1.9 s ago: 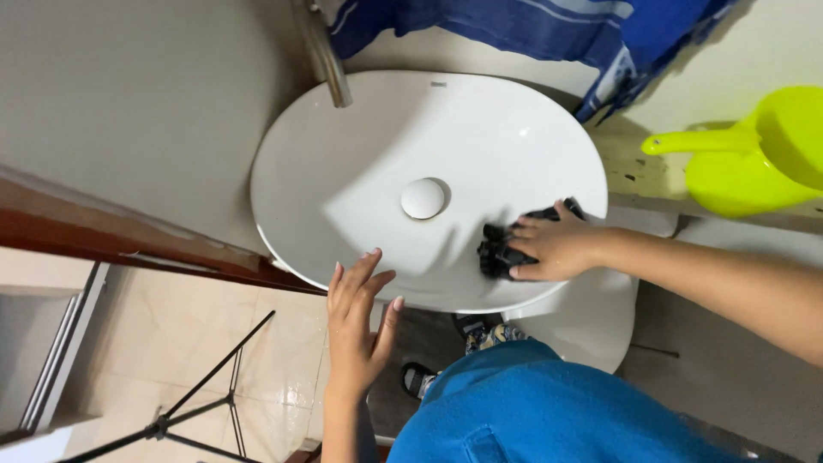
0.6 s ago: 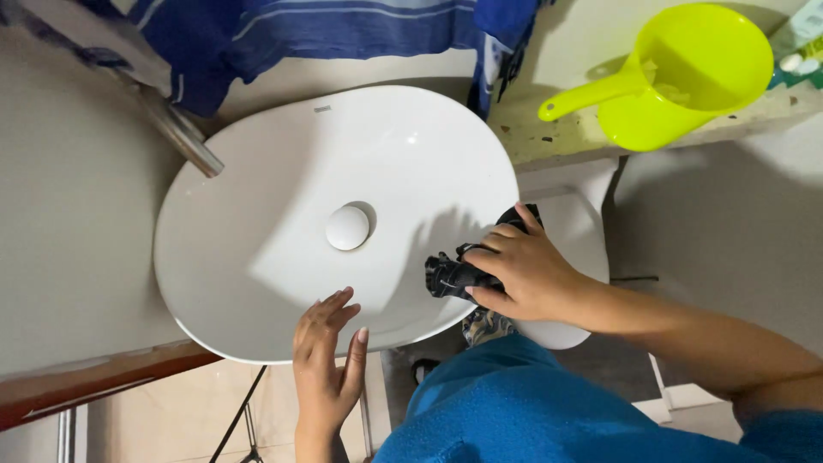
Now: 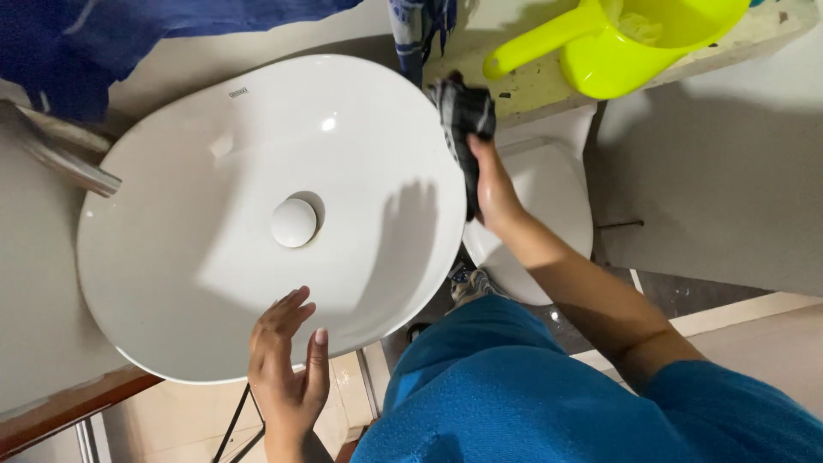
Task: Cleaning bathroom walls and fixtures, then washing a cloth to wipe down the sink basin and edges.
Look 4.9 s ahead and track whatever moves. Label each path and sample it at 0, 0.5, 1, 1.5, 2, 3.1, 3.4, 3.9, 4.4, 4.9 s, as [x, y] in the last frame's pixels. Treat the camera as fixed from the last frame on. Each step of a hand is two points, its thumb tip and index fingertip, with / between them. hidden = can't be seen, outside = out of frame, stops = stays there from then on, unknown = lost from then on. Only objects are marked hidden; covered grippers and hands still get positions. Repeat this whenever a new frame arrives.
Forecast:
black plaid cloth: [465, 129] [442, 138] [482, 151] [416, 257] [451, 230] [370, 271] [433, 244] [359, 290] [304, 319] [299, 346]
left hand: [319, 325]/[308, 308] [326, 320]/[316, 305] [308, 340]/[300, 324] [300, 348]/[291, 333] [272, 363]/[260, 351] [255, 440]/[236, 434] [260, 442]/[239, 437] [256, 457]/[236, 452] [262, 450]/[239, 443] [248, 455]/[228, 448]
right hand: [473, 148]/[450, 139] [459, 151]/[436, 150] [483, 162]/[449, 158] [410, 274]/[407, 255] [432, 257]/[428, 234] [387, 283]/[362, 283] [453, 246]/[422, 254] [388, 298]/[354, 301] [328, 320]/[270, 295] [308, 344]/[255, 326]

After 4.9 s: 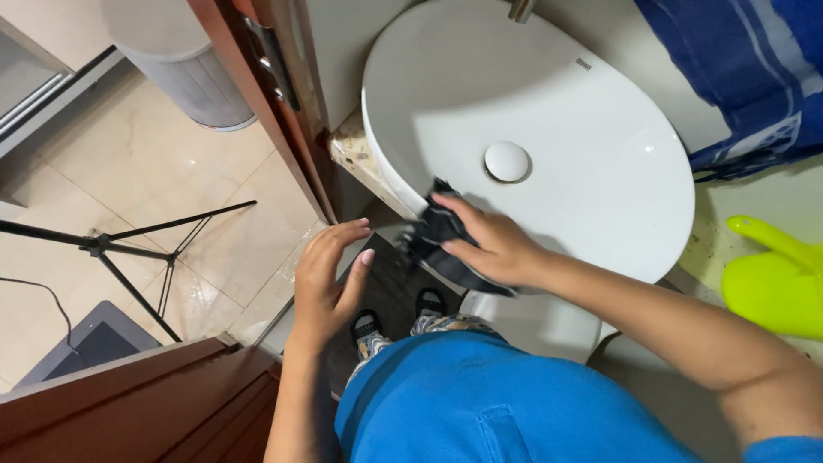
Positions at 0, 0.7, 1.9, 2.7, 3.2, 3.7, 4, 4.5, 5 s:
black plaid cloth: [440, 239] [475, 94] [395, 133] [454, 237] [558, 113] [474, 89] [486, 159] [524, 289] [519, 324]
left hand: [370, 253]/[365, 234] [385, 249]/[377, 232] [406, 253]/[396, 233] [376, 260]/[375, 240] [355, 264]/[354, 245] [409, 230]/[409, 208] [485, 198]/[458, 138] [479, 252]/[501, 232] [474, 270]/[484, 258]
right hand: [448, 245]/[436, 195] [463, 90]/[461, 56] [369, 137]/[392, 80] [432, 252]/[413, 217] [509, 133]/[496, 103] [467, 102]/[450, 72] [500, 153]/[497, 113] [557, 318]/[522, 276] [548, 323]/[552, 309]

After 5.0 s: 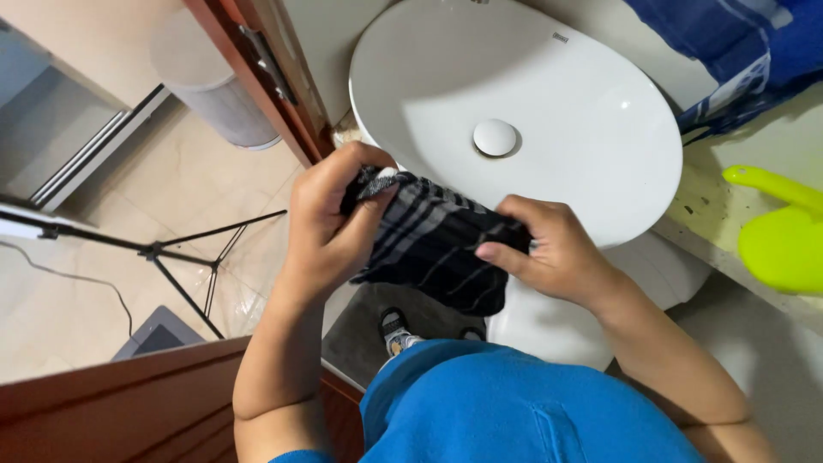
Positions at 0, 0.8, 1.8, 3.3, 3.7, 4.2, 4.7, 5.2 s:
black plaid cloth: [435, 242] [508, 282] [561, 295] [490, 197] stops
left hand: [387, 194]/[391, 179] [301, 249]/[302, 249] [386, 274]/[384, 256] [453, 67]/[440, 57] [475, 17]/outside outside/[470, 17] [487, 42]/[498, 60] [443, 26]/[466, 48]
right hand: [484, 253]/[496, 245] [610, 250]/[602, 247] [680, 252]/[672, 230] [524, 65]/[514, 57] outside outside [495, 34]/[489, 31] [467, 49]/[461, 43]

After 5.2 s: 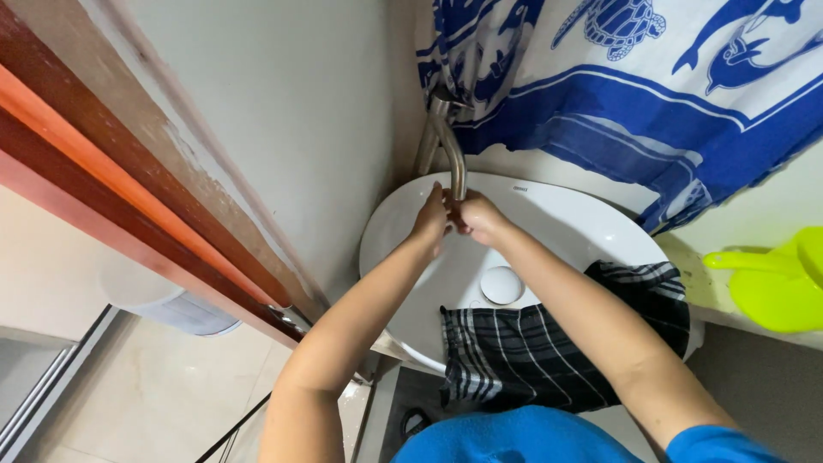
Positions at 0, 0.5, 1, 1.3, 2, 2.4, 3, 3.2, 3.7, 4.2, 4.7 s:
metal faucet lever: [458, 104] [459, 108] [438, 103] hidden hidden hidden hidden hidden hidden hidden hidden
left hand: [434, 184]/[456, 194] [450, 171]/[466, 183] [443, 166]/[453, 168] [433, 174]/[447, 183] outside/[757, 444] outside outside/[786, 427] outside/[793, 425] [763, 454]/[796, 410] outside [768, 455]/[810, 404]
right hand: [458, 195]/[451, 191] [469, 128]/[468, 113] [450, 111]/[448, 107] [439, 154]/[447, 122] outside outside outside outside outside outside outside

